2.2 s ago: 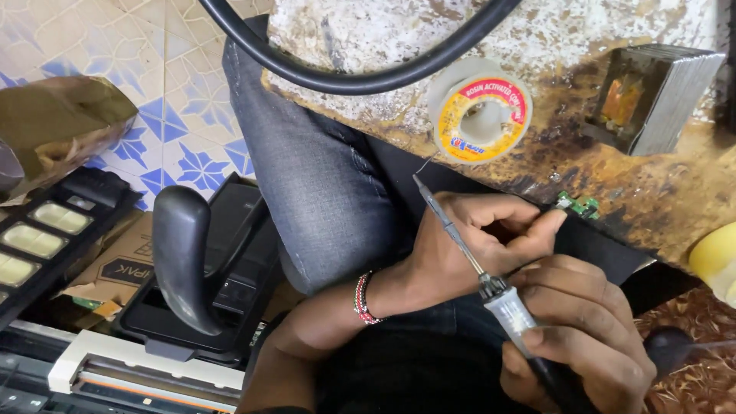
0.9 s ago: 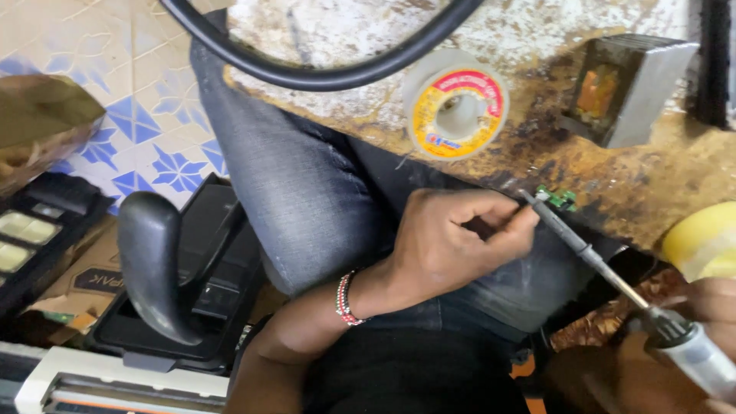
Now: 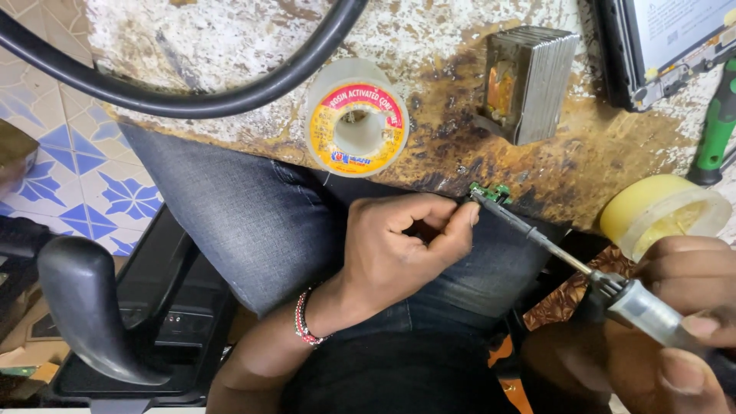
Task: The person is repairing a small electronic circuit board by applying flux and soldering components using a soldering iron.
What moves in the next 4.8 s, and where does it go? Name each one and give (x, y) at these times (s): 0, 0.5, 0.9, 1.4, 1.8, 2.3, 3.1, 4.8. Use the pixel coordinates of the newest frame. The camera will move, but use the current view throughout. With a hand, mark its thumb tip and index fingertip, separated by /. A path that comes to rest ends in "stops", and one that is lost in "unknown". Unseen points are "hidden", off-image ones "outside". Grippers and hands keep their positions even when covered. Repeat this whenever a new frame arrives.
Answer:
soldering iron: (605, 283) (604, 283) (604, 283) (605, 283) (601, 282) (613, 284) (684, 305) (606, 280)
small green circuit board with a short black cable: (490, 193) (490, 192) (489, 193) (490, 193) (488, 192) (487, 191) (480, 191) (456, 187)
left hand: (470, 208)/(444, 243) (470, 209)/(448, 240) (471, 209)/(448, 241) (472, 209)/(447, 240) (470, 208)/(445, 241) (470, 207)/(442, 242) (462, 206)/(449, 234) (466, 222)/(448, 210)
right hand: (680, 353)/(690, 332) (684, 354)/(688, 333) (697, 362)/(691, 328) (665, 338)/(687, 331) (692, 348)/(678, 337) (678, 336)/(670, 343) (720, 307)/(706, 331) (702, 335)/(669, 325)

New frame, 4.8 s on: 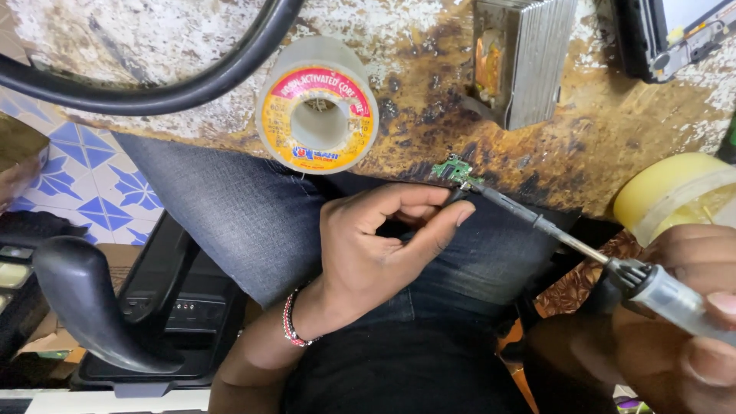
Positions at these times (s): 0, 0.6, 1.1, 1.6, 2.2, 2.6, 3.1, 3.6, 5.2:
soldering iron: (621, 270) (551, 260) (690, 257) (695, 313) (647, 293) stops
small green circuit board with a short black cable: (454, 173) (438, 220) (435, 183) (484, 206) (477, 206) stops
left hand: (465, 210)/(446, 197) (408, 252)/(431, 248) (416, 205)/(431, 209) (464, 220)/(453, 222) (455, 214)/(441, 228) stops
right hand: (729, 335)/(690, 318) (593, 319)/(600, 290) (679, 269)/(708, 294) (731, 337)/(661, 326) (609, 340)/(627, 326) (704, 334)/(634, 293) (707, 331)/(631, 288) (639, 321)/(617, 305) (690, 316)/(631, 290)

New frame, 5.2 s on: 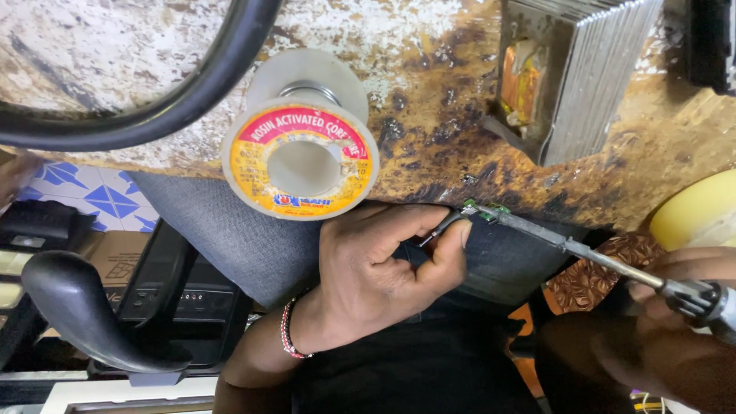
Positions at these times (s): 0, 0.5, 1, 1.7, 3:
right hand: (722, 325)/(653, 289) (640, 346)/(641, 294) (719, 318)/(644, 288) (725, 325)/(648, 288) (716, 319)/(643, 288)

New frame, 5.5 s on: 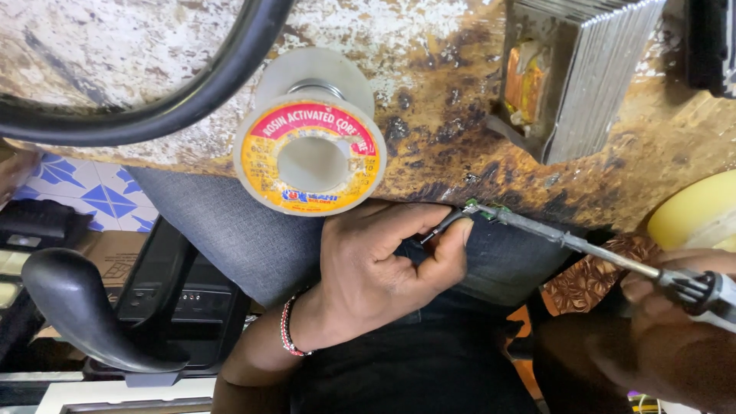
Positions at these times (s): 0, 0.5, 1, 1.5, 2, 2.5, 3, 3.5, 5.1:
right hand: (643, 345)/(648, 289) (728, 340)/(655, 294) (674, 341)/(650, 293) outside/(652, 295) (708, 326)/(649, 292) (648, 334)/(653, 291) (671, 327)/(645, 296) outside/(651, 293) outside/(657, 309)

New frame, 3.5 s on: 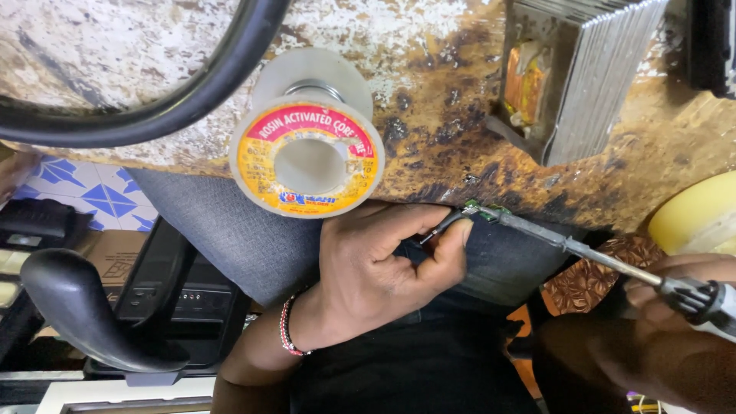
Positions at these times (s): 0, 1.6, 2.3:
right hand: outside/(653, 293) outside/(659, 309) (696, 338)/(652, 299)

